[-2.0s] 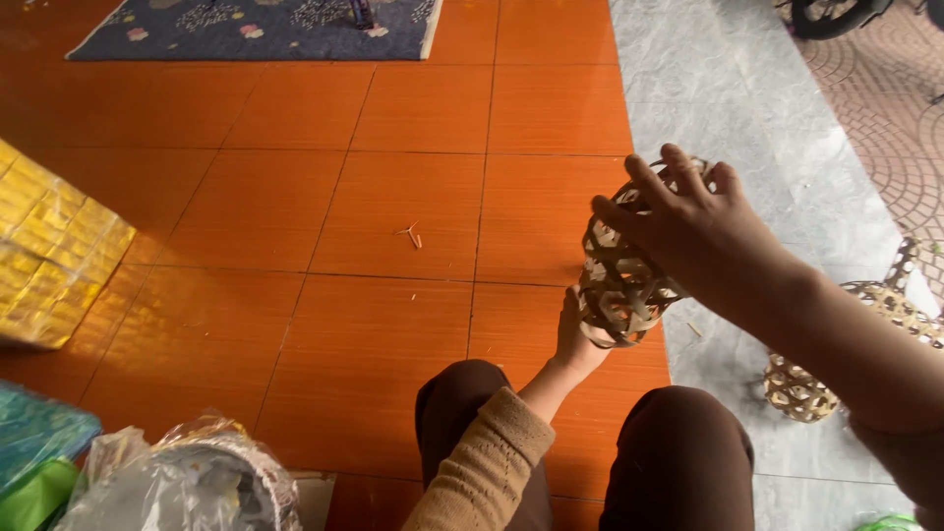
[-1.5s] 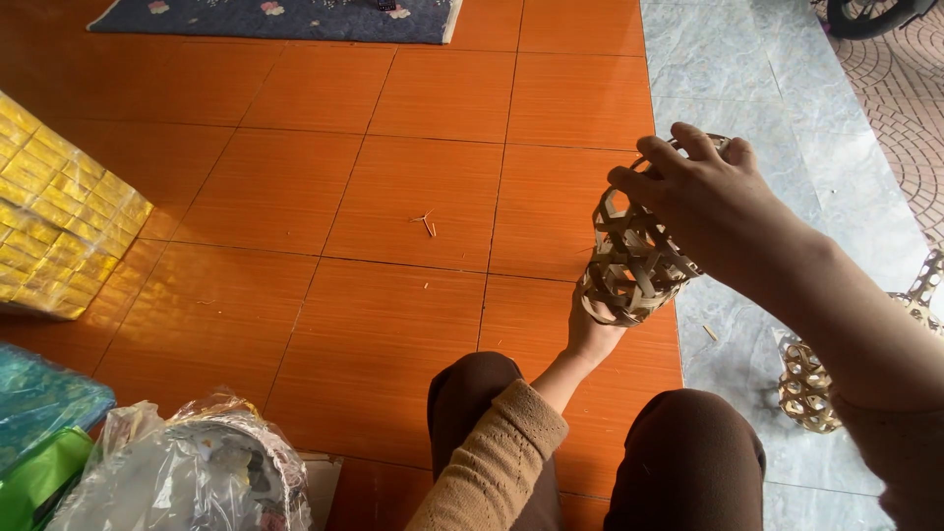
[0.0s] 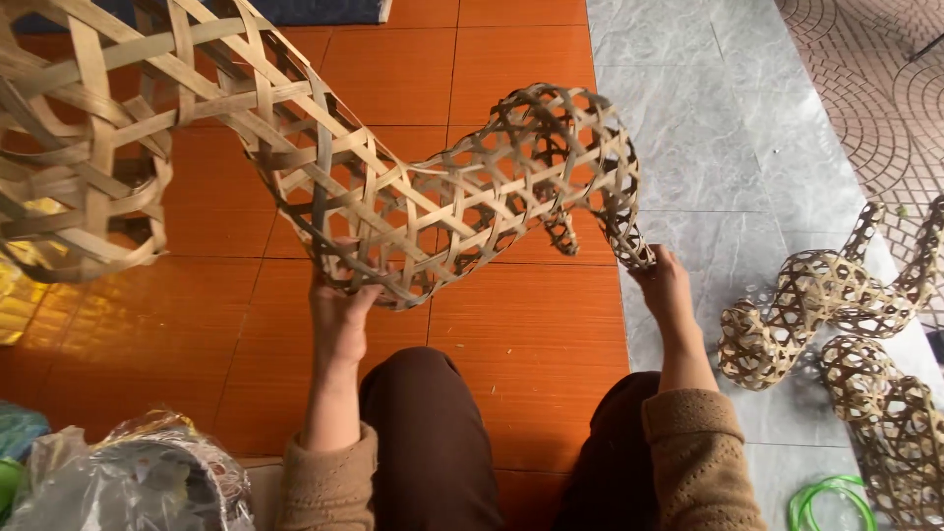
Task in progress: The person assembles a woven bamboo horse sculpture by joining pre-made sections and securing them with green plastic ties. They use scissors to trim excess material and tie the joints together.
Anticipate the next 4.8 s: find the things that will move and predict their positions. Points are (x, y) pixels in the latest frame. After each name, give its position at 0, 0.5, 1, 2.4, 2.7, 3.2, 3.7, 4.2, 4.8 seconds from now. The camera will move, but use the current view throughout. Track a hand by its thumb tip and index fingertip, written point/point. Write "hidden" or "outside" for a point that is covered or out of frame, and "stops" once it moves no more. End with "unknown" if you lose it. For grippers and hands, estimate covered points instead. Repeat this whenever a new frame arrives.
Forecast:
woven bamboo horse body: (420, 218) (573, 254) (586, 280) (532, 227) (526, 228) (526, 230) (530, 231) (533, 230) (531, 240)
metal scissors: hidden hidden hidden (690, 452) (762, 422) (765, 387) (756, 406) (750, 372) (735, 357)
left hand: (395, 277)/(360, 244) (521, 301)/(500, 266) (560, 316)/(538, 285) (489, 251)/(493, 254) (483, 253)/(486, 252) (481, 255)/(478, 258) (485, 255)/(481, 256) (478, 243)/(478, 255) (483, 245)/(484, 260)
right hand: (628, 271)/(644, 253) (636, 299)/(671, 254) (640, 302)/(671, 281) (678, 448)/(686, 444) (749, 402)/(767, 397) (764, 397)/(775, 377) (744, 387)/(750, 389) (743, 376)/(763, 364) (728, 365)/(746, 349)

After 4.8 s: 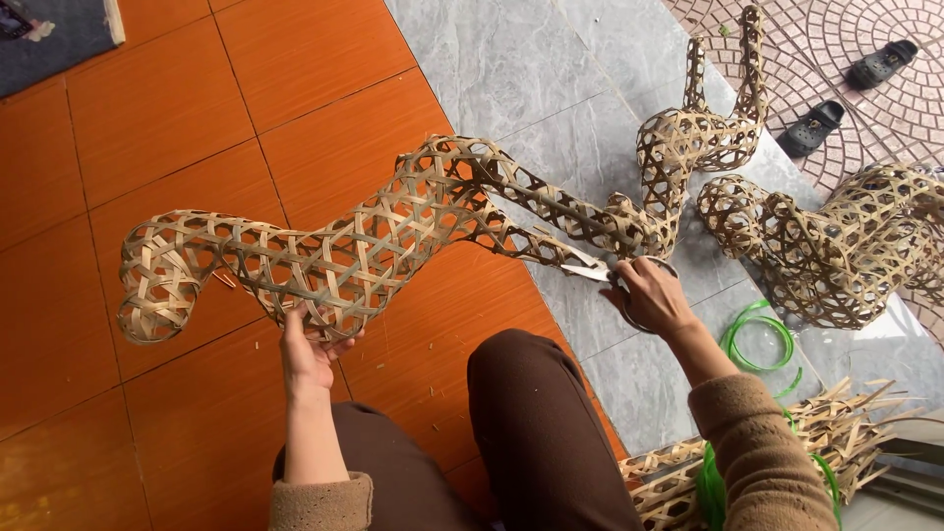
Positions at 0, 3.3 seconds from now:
woven bamboo horse body: (361, 263) (325, 235)
metal scissors: (611, 276) (622, 353)
left hand: (306, 300)/(322, 308) (310, 291)/(279, 297)
right hand: (607, 288)/(615, 267) (792, 479)/(799, 476)

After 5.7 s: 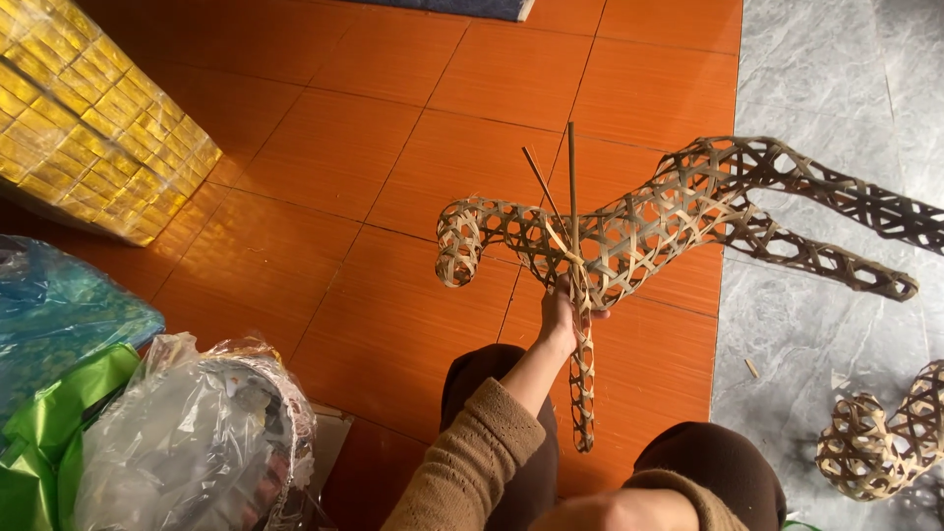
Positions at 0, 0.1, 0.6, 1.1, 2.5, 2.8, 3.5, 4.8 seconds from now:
woven bamboo horse body: (631, 236) (628, 238) (644, 227) (657, 225) (614, 232) (634, 257) (629, 242) (619, 232)
narrow woven bamboo leg: (583, 347) (582, 351) (583, 346) (588, 329) (809, 384) (761, 391) (607, 314) (618, 394)
left hand: (571, 276)/(583, 291) (570, 278)/(584, 293) (571, 272)/(565, 283) (576, 277)/(588, 281) (584, 264)/(560, 255) (590, 269)/(569, 268) (597, 275)/(576, 278) (598, 272)/(579, 275)

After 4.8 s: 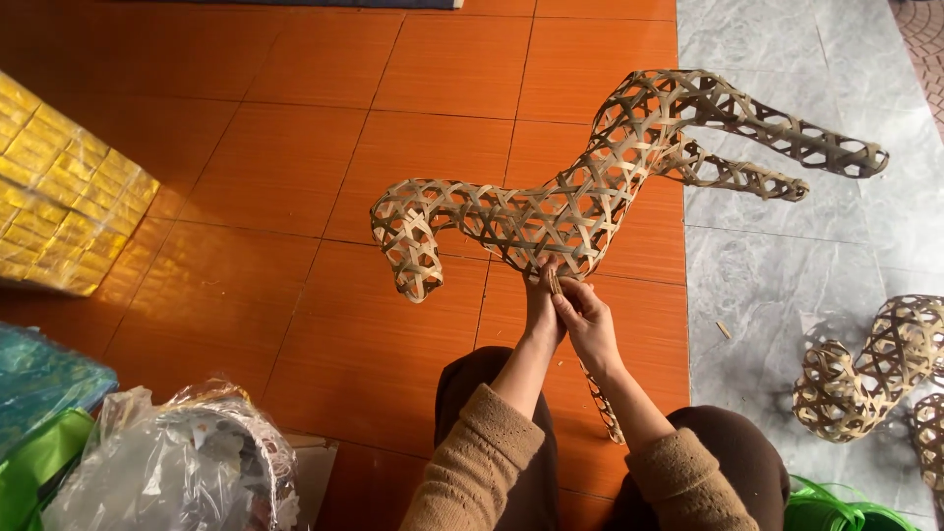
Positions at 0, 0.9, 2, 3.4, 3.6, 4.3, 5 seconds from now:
woven bamboo horse body: (575, 214) (608, 182) (606, 207) (620, 231) (616, 227) (638, 246) (651, 246)
narrow woven bamboo leg: (593, 376) (670, 370) (616, 390) (632, 394) (630, 389) (621, 357) (603, 358)
left hand: (560, 257)/(543, 261) (491, 266)/(501, 245) (565, 279)/(540, 242) (566, 283)/(553, 260) (559, 274)/(547, 254) (589, 292)/(575, 272) (608, 297)/(594, 279)
right hand: (553, 293)/(556, 276) (588, 283)/(587, 283) (603, 278)/(597, 281) (617, 280)/(603, 299) (587, 307)/(613, 293) (592, 311)/(601, 312) (597, 322)/(598, 319)

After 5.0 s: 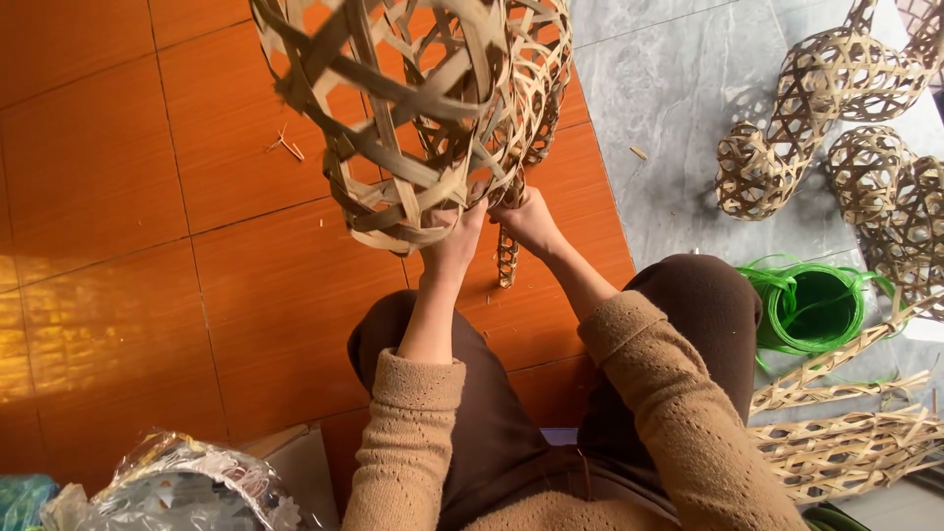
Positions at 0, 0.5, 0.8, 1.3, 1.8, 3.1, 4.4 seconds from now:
woven bamboo horse body: (501, 111) (487, 109) (529, 139) (532, 136) (513, 144) (485, 138) (504, 143)
narrow woven bamboo leg: (507, 248) (530, 264) (528, 301) (511, 299) (520, 303) (502, 283) (507, 253)
left hand: (480, 189)/(459, 175) (453, 181)/(431, 164) (457, 180)/(420, 172) (486, 196)/(487, 206) (481, 201)/(487, 200) (483, 199)/(464, 213) (493, 198)/(476, 210)
right hand: (489, 213)/(489, 210) (474, 208)/(484, 207) (485, 224)/(492, 227) stops

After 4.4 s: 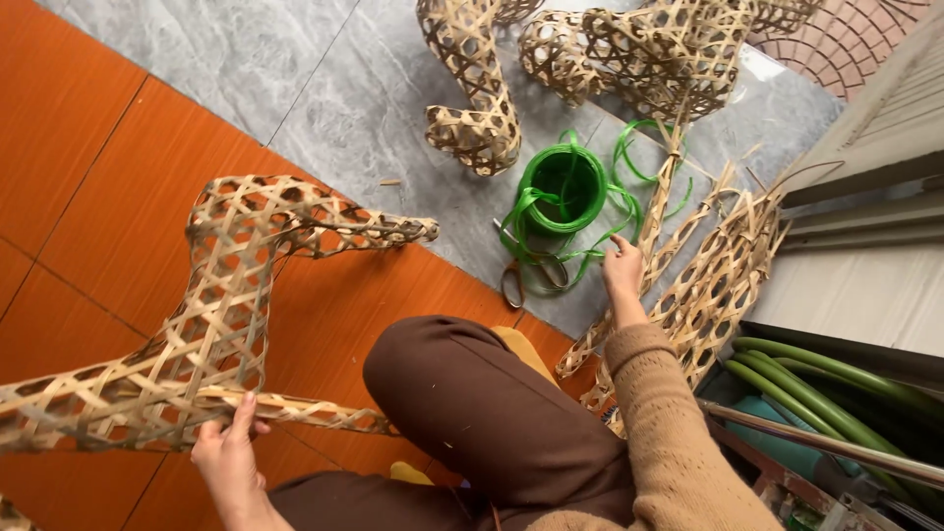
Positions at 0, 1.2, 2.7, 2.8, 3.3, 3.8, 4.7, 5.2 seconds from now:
woven bamboo horse body: (218, 339) (211, 336) (236, 346) (247, 340) (255, 328) (256, 321) (255, 330) (246, 343)
narrow woven bamboo leg: (310, 413) (304, 413) (358, 434) (364, 430) (379, 435) (376, 432) (356, 415) (347, 427)
green plastic tie strip: (612, 236) (614, 244) (256, 373) (262, 374) (299, 355) (293, 370) (330, 385) (292, 393)
left hand: (250, 391)/(247, 410) (248, 395)/(245, 413) (272, 385)/(275, 390) (276, 384)/(277, 387) (254, 382)/(287, 383) (277, 396)/(284, 387) (279, 382)/(284, 378) (265, 399)/(248, 405)
right hand: (609, 252)/(608, 236) (626, 275)/(622, 268) (260, 353)/(261, 348) (266, 353)/(268, 348) (307, 342)/(308, 335) (277, 376)/(279, 375) (260, 382)/(273, 383) (252, 384)/(277, 392)

